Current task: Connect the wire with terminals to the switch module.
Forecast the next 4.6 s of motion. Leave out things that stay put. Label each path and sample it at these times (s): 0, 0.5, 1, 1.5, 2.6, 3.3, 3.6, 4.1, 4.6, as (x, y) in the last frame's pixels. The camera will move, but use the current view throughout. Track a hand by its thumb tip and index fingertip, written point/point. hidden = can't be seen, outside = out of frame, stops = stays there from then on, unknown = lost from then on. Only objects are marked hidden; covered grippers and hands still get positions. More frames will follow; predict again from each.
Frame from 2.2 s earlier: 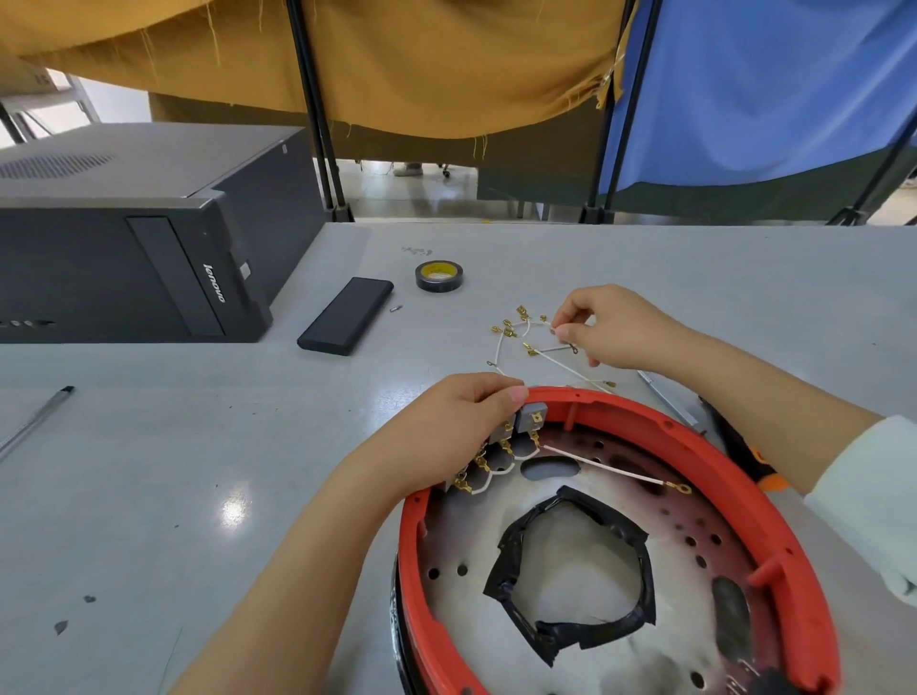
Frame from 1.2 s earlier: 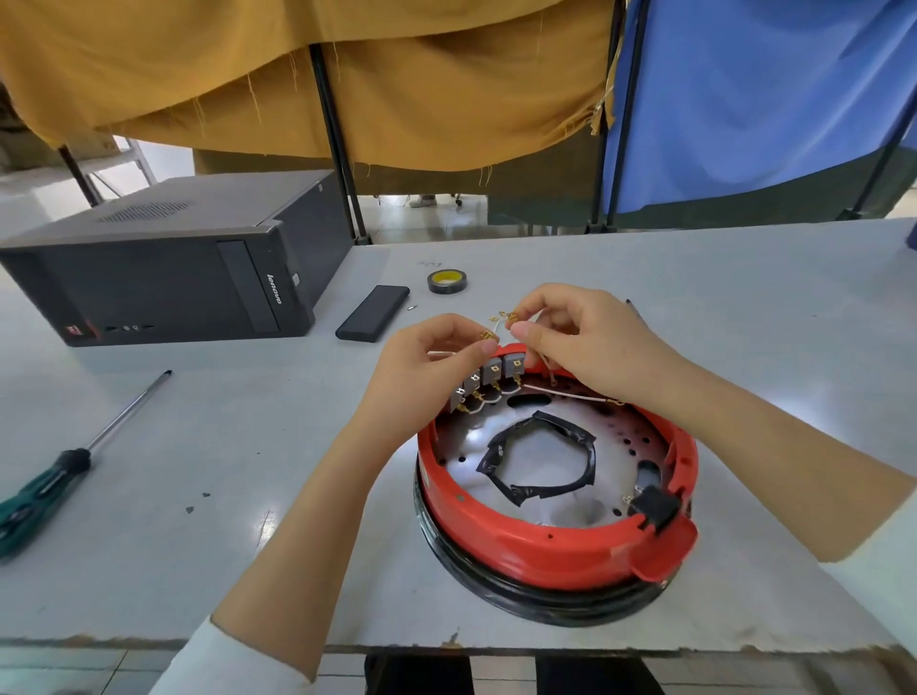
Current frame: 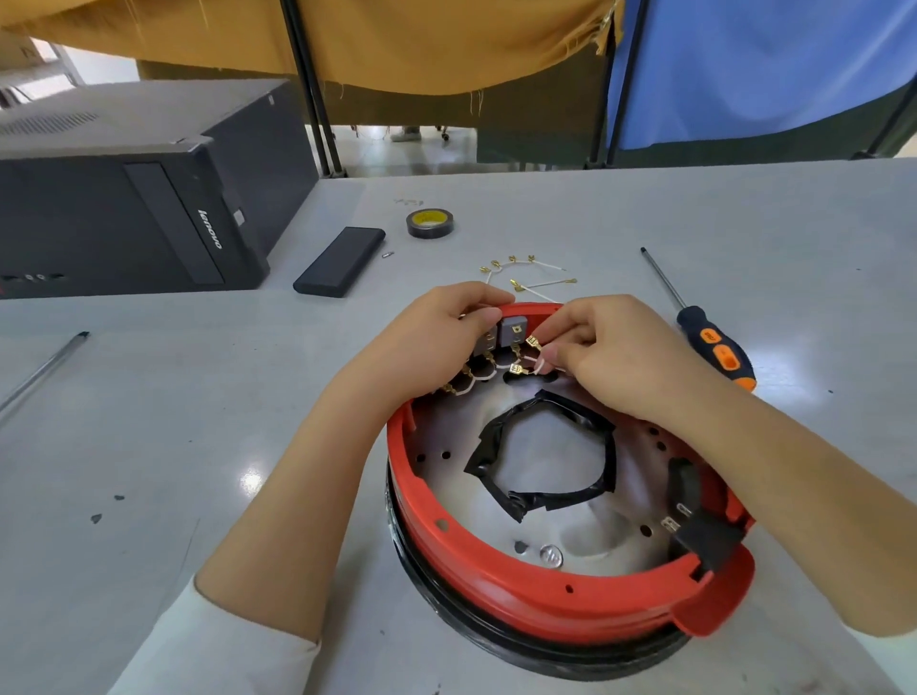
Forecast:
short white wire with two spade terminals and a ring: (540, 361) (530, 365) (531, 358) (526, 358) (524, 356) (497, 360) stops
right hand: (542, 347)/(527, 341) (525, 362)/(521, 354) (524, 360)/(516, 348) (528, 344)/(515, 347) (527, 353)/(522, 361) (484, 351)/(502, 361) (492, 360)/(509, 367) (497, 355)/(510, 366) (497, 354)/(510, 366)

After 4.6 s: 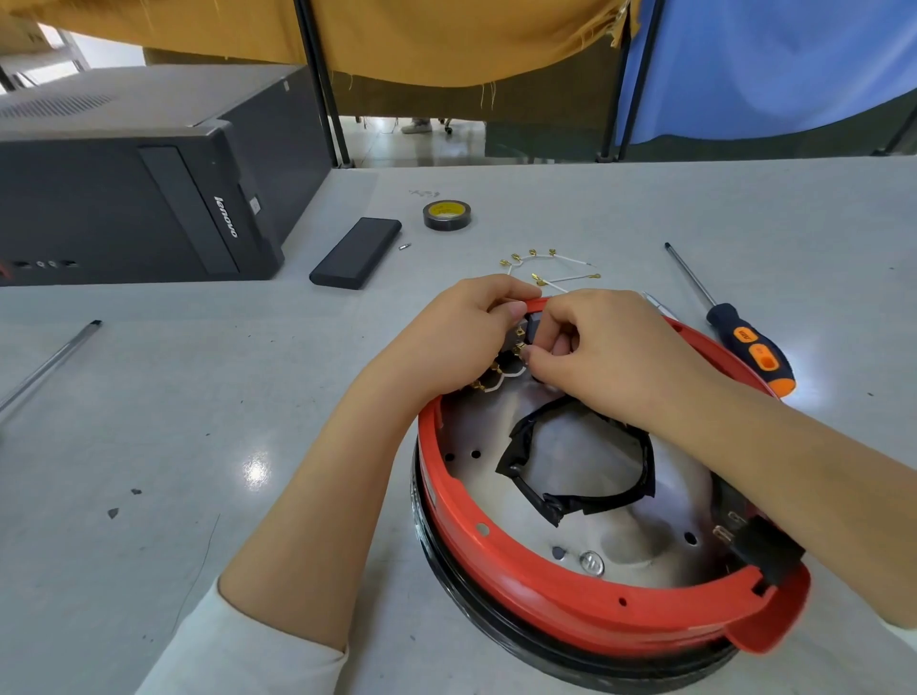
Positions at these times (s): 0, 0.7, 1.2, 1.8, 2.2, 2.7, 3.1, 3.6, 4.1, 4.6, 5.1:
round red and black cooker base with switch module: (602, 487) (600, 488) (602, 487) (607, 462) stops
short white wire with two spade terminals and a ring: (523, 355) (524, 356) (522, 351) (577, 345) stops
long white wire harness with four spade terminals: (520, 262) (520, 262) (520, 262) (520, 262) (520, 262) (528, 245) (468, 300) (449, 188) (473, 174) (385, 260) (430, 273)
white jumper wire with brass ends: hidden hidden hidden hidden hidden hidden hidden (571, 273) (604, 253) (613, 304) (606, 319)
left hand: (515, 301)/(543, 291) (516, 287)/(504, 297) (514, 290)/(514, 301) (513, 293)/(523, 307) (514, 295)/(525, 311) (508, 274)/(494, 272) (432, 274)/(441, 254) (469, 271)/(468, 211) (486, 267)/(491, 205) (419, 310)/(400, 281) (440, 279)/(422, 252)
right hand: (527, 350)/(542, 363) (533, 342)/(537, 358) (526, 341)/(530, 358) (588, 302)/(583, 303) (611, 274)/(607, 288) (574, 219)/(568, 226) (524, 273)/(518, 279) (547, 71)/(535, 143) (552, 158)/(537, 172) (587, 287)/(580, 291) (554, 281)/(561, 291)

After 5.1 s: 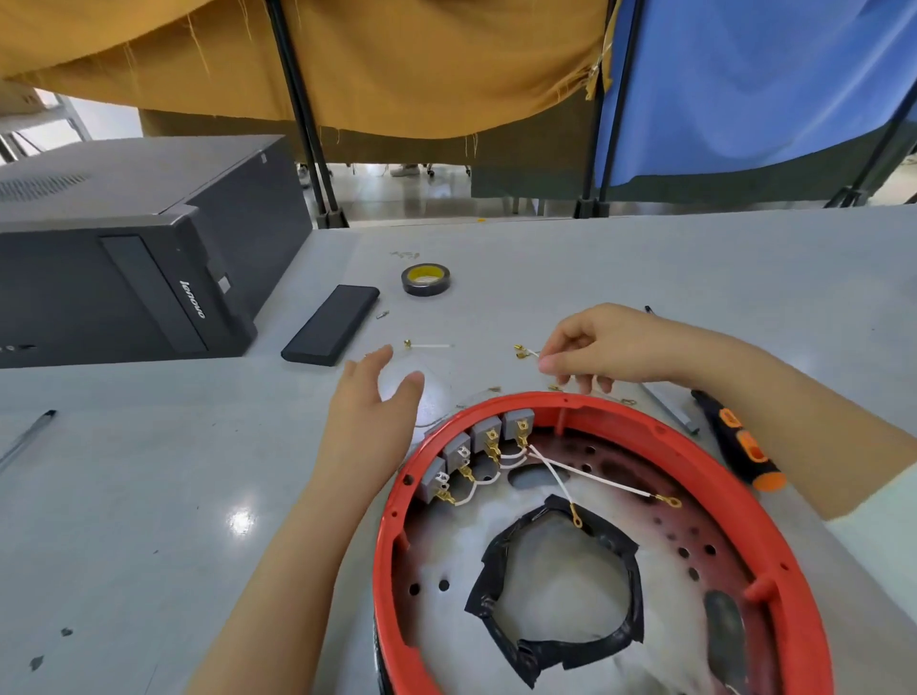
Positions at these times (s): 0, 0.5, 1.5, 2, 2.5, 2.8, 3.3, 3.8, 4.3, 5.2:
round red and black cooker base with switch module: (595, 580) (594, 637) (588, 638) (585, 637) (588, 635) (587, 632) (593, 620) (582, 613) stops
white wire with one spade terminal: (533, 354) (533, 354) (533, 354) (533, 354) (533, 354) (547, 369) (570, 379) (632, 439) (575, 686) (554, 595)
short white wire with spade and ring terminals: (549, 351) (549, 351) (549, 351) (549, 351) (549, 351) (538, 362) (562, 373) (584, 371) (528, 497) (370, 401)
white jumper wire with brass ends: (580, 394) (580, 394) (601, 405) (551, 430) (551, 430) (551, 430) (551, 430) hidden hidden hidden
left hand: (411, 366)/(394, 334) (508, 434)/(530, 425) (516, 445)/(530, 434) (527, 447)/(530, 431) (518, 446)/(530, 431) (527, 443)/(530, 432) (519, 437)/(523, 421) (526, 359)/(516, 323) (526, 431)/(526, 422) (407, 382)/(403, 391)
right hand: (531, 363)/(539, 372) (586, 381)/(580, 375) (567, 393)/(576, 403) (560, 398)/(567, 388) (558, 364)/(555, 337) (556, 365)/(544, 364) (589, 387)/(585, 388) (571, 374)/(569, 382) (516, 474)/(517, 458) (510, 492)/(507, 510)

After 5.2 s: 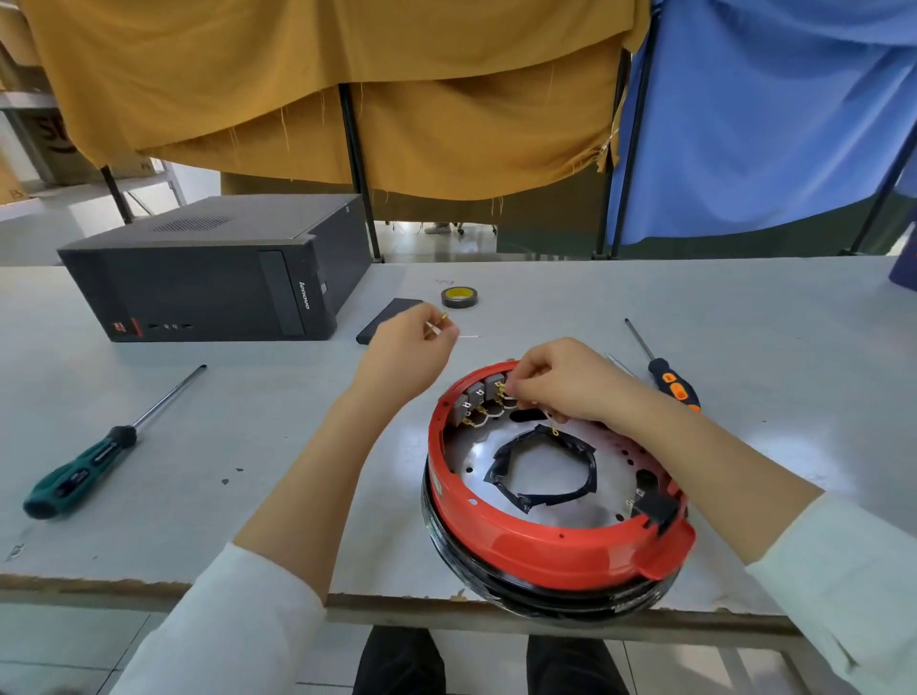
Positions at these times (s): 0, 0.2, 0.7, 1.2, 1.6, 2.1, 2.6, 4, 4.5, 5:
white wire with one spade terminal: (527, 400) (506, 396) (525, 396) (525, 394) (487, 405) (485, 407) (548, 441) stops
short white wire with spade and ring terminals: (434, 328) (461, 357) (463, 362) (460, 362) (459, 362) (456, 363) (463, 339) (482, 409) (476, 421) (474, 421)
left hand: (454, 323)/(450, 332) (492, 362)/(488, 368) (490, 371)/(493, 368) (491, 369)/(492, 367) (492, 369)/(492, 364) (490, 370)/(495, 368) (461, 340)/(483, 323) (479, 373)/(471, 373) (478, 371)/(483, 361) (480, 371)/(483, 364)
right hand: (511, 388)/(508, 395) (497, 400)/(494, 403) (503, 408)/(494, 407) (505, 402)/(492, 407) (493, 403)/(479, 408) (497, 403)/(519, 380) (486, 353)/(490, 352) (472, 403)/(476, 403) (475, 420)/(475, 413) (472, 415)/(475, 416)

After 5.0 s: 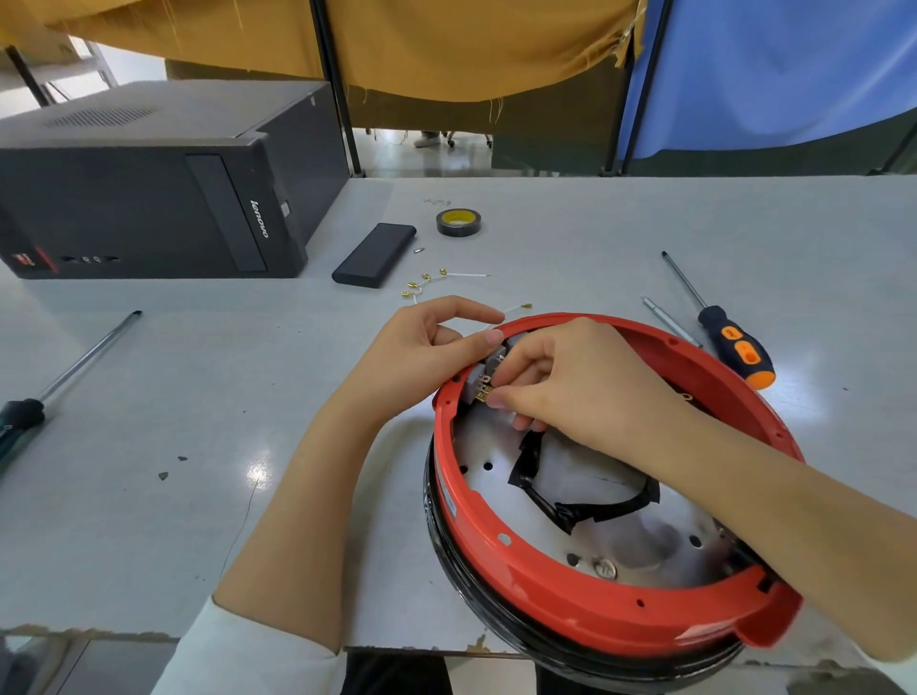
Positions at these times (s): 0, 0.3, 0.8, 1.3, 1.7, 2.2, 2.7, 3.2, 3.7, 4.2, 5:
round red and black cooker base with switch module: (609, 497) (611, 497) (606, 491) (621, 476) (620, 473) (617, 479) (619, 483) (619, 483) (619, 483) (619, 483) (613, 493)
long white wire harness with four spade terminals: (423, 285) (423, 285) (423, 285) (423, 285) (423, 285) (434, 297) (428, 251) (498, 278) (497, 305) (501, 337) (537, 399)
short white wire with spade and ring terminals: (490, 398) (487, 395) (540, 406) stops
left hand: (499, 331)/(502, 321) (498, 330)/(500, 310) (501, 322)/(492, 352) (458, 290)/(465, 318) (441, 332)/(426, 314) (433, 331)/(441, 326) (417, 266)/(430, 266) (485, 280)/(496, 284) (509, 299)/(492, 235) (517, 300)/(536, 317) (519, 337)/(535, 321)
right hand: (489, 392)/(493, 395) (485, 388)/(495, 406) (504, 328)/(528, 360) (526, 299)/(528, 309) (522, 295)/(567, 329) (524, 296)/(567, 326) (587, 204)/(545, 255) (582, 220)/(560, 241) (561, 302)/(531, 294) (536, 286)/(530, 310) (565, 348)/(576, 372)

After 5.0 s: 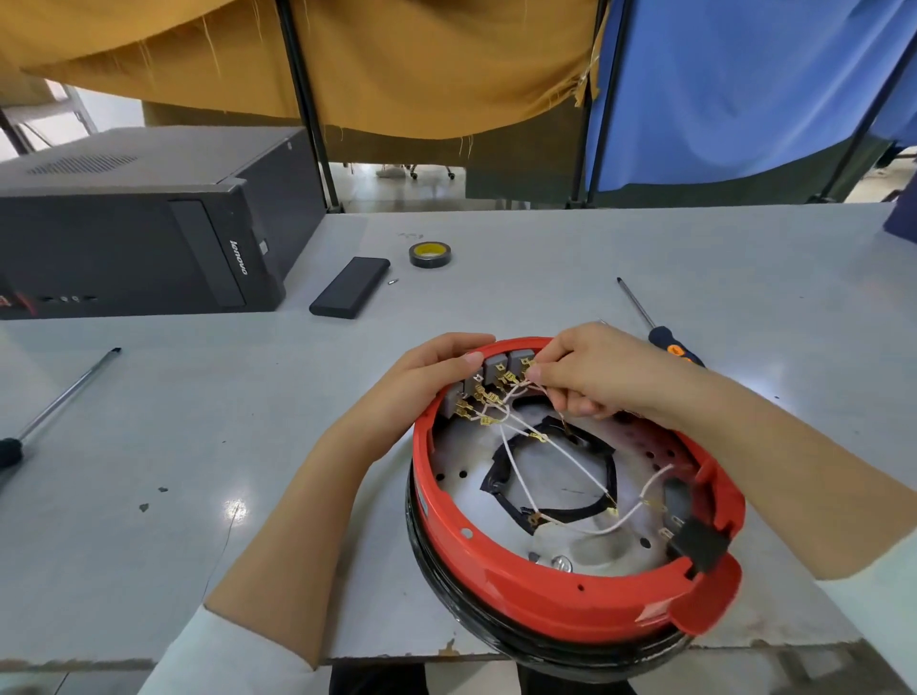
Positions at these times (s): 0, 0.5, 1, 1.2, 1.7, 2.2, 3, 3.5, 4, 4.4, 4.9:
left hand: (482, 361)/(497, 346) (485, 363)/(494, 348) (488, 366)/(497, 346) (485, 366)/(496, 348) (473, 368)/(497, 351) (475, 368)/(494, 325) (473, 368)/(499, 337) (472, 367)/(500, 337) (471, 368)/(499, 338) (470, 370)/(500, 336) (470, 366)/(474, 324)
right hand: (524, 369)/(535, 391) (531, 364)/(530, 382) (532, 378)/(524, 381) (538, 378)/(526, 382) (538, 368)/(531, 377) (531, 365)/(522, 347) (516, 365)/(515, 371) (495, 364)/(509, 370) (504, 370)/(518, 385) (505, 364)/(520, 381) (515, 370)/(516, 381)

